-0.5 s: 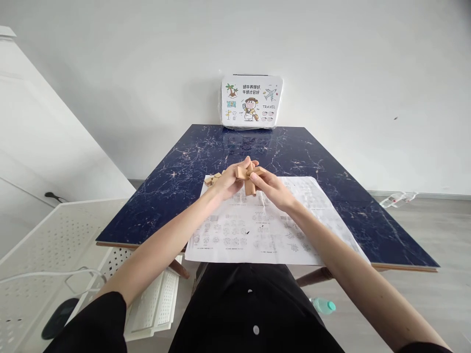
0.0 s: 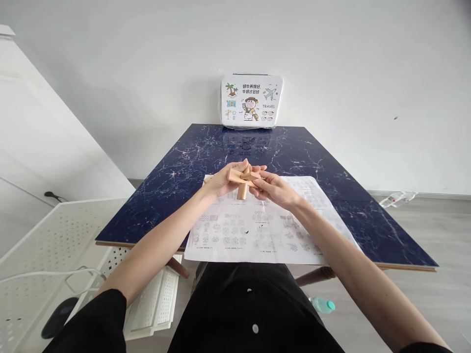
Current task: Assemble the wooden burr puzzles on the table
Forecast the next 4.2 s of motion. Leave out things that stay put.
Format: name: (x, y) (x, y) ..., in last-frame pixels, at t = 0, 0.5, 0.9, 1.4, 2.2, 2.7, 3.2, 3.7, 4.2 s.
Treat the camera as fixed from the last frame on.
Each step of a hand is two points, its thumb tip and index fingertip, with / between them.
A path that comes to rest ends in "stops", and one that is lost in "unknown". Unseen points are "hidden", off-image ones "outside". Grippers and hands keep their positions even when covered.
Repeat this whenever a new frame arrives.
brown wooden cross puzzle: (243, 179) (247, 178) (256, 178) (260, 184) (263, 186) (265, 182) (267, 172) stops
right hand: (253, 178)/(249, 185) (254, 174)/(259, 188) (256, 176)/(262, 185) (256, 178)/(258, 182) (254, 181)/(254, 183) (256, 178)/(259, 182) (264, 165)/(266, 170) (265, 163)/(264, 172) (271, 157)/(270, 171)

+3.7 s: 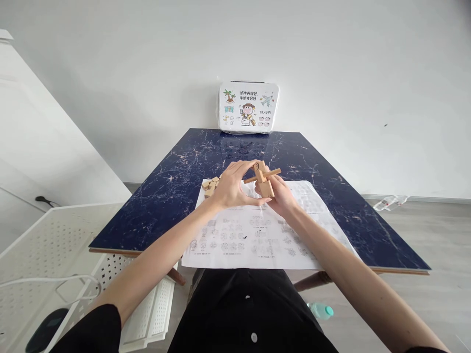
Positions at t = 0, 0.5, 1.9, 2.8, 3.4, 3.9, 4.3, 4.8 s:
brown wooden cross puzzle: (263, 178) (263, 179) (261, 177) (245, 165) (253, 174) (256, 178) stops
brown notched wooden slat: hidden hidden (278, 170) (264, 168) (276, 171) (274, 177) stops
left hand: (267, 201)/(263, 163) (269, 201)/(263, 164) (267, 201)/(260, 161) (255, 183)/(240, 153) (258, 193)/(250, 159) (259, 196)/(254, 161) (260, 196)/(257, 162) (259, 196)/(252, 163)
right hand: (263, 168)/(262, 177) (269, 163)/(268, 176) (281, 158)/(276, 172) (278, 159)/(274, 166) (285, 155)/(279, 164) (280, 157)/(273, 167) (279, 157)/(272, 167) (273, 157)/(269, 168)

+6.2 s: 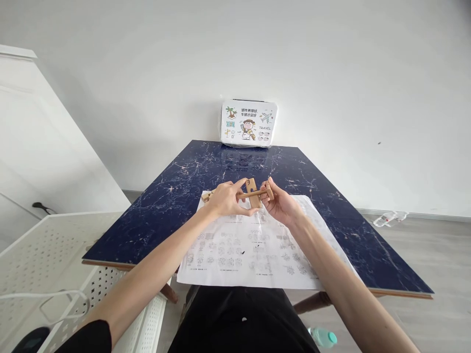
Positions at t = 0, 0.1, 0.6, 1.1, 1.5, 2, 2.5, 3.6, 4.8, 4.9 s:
brown wooden cross puzzle: (253, 193) (253, 195) (252, 190) (246, 184) (245, 183) (250, 192) (251, 189) (247, 189) (245, 195) (247, 196)
brown notched wooden slat: (269, 191) (268, 192) (281, 185) (269, 191) (267, 176) (265, 180) (263, 182) hidden hidden hidden
left hand: (255, 212)/(251, 182) (255, 213)/(251, 183) (256, 209)/(250, 174) (253, 200)/(243, 169) (251, 200)/(241, 169) (252, 208)/(252, 180) (254, 203)/(256, 187) unknown
right hand: (267, 177)/(267, 183) (266, 178)/(267, 184) (287, 167)/(282, 177) (271, 188)/(270, 181) (271, 177)/(267, 181) (268, 179)/(260, 186) (267, 182)/(269, 192) (258, 186)/(255, 193) (256, 189)/(252, 197) (255, 190)/(252, 199)

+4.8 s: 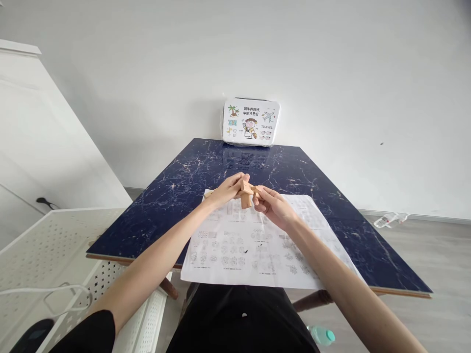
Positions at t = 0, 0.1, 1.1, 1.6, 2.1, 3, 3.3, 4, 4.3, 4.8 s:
left hand: (251, 176)/(242, 188) (252, 176)/(243, 188) (250, 173)/(254, 177) (240, 177)/(252, 184) (250, 180)/(255, 183) (260, 183)/(248, 192) (258, 179)/(250, 193) (253, 173)/(258, 184) (259, 180)/(252, 193) (256, 175)/(254, 189)
right hand: (258, 187)/(253, 195) (256, 188)/(254, 197) (261, 188)/(264, 199) (256, 190)/(257, 200) (254, 193)/(255, 201) (257, 194)/(258, 200) (256, 195)/(257, 201) (260, 192)/(259, 196) stops

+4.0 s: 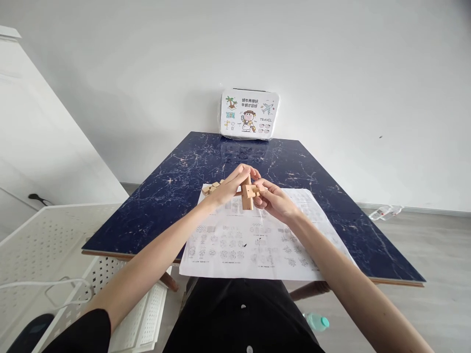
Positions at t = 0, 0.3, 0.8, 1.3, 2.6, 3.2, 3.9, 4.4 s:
brown wooden cross puzzle: (248, 191) (252, 190) (251, 187) (258, 183) (254, 186) (261, 186) (279, 175) (295, 186)
pile of pale wooden puzzle pieces: (210, 188) (210, 188) (210, 188) (210, 188) (210, 188) (210, 188) (218, 186) (221, 186)
left hand: (251, 166)/(256, 178) (258, 174)/(250, 187) (254, 168)/(252, 183) (251, 164)/(269, 177) (228, 162)/(258, 167) (272, 198)/(268, 164) (254, 174)/(252, 161) (231, 205)/(228, 179)
right hand: (258, 186)/(257, 190) (263, 184)/(259, 187) (261, 183)/(256, 187) (262, 180)/(265, 188) (257, 182)/(261, 190) (259, 182)/(264, 190) (286, 173)/(289, 179) (301, 185)/(304, 190)

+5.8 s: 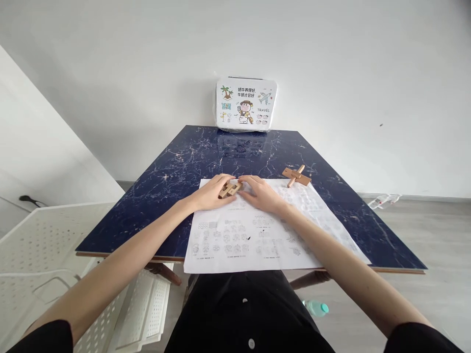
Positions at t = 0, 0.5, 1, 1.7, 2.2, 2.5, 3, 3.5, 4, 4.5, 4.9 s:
pile of pale wooden puzzle pieces: (230, 189) hidden hidden hidden (209, 185) (209, 185) (209, 185) hidden hidden hidden hidden
pale notched wooden bar: hidden (224, 189) (226, 182) (230, 175) (235, 185) (238, 182) (234, 178) (235, 178) (232, 183) (236, 184) (240, 193)
pale notched wooden bar: hidden (241, 190) (251, 175) (255, 171) (244, 179) (246, 176) (246, 175) (247, 166) (245, 173) (250, 167) (250, 168)
left hand: (238, 199)/(238, 180) (230, 194)/(226, 187) (228, 184)/(224, 186) (228, 177)/(228, 185) (239, 178)/(239, 190) (241, 181)/(242, 189) (238, 182)/(236, 186) (236, 179)/(242, 175) (235, 185)/(243, 173) (230, 171)/(246, 182) (218, 167)/(224, 173)
right hand: (241, 192)/(236, 184) (246, 194)/(251, 190) (251, 177)/(254, 181) (258, 167)/(257, 178) (249, 179)/(245, 183) (251, 176)/(246, 181) (251, 175)/(248, 181) (254, 172)/(250, 174) (249, 177)/(251, 172) (259, 168)/(257, 169) (258, 168)/(257, 170)

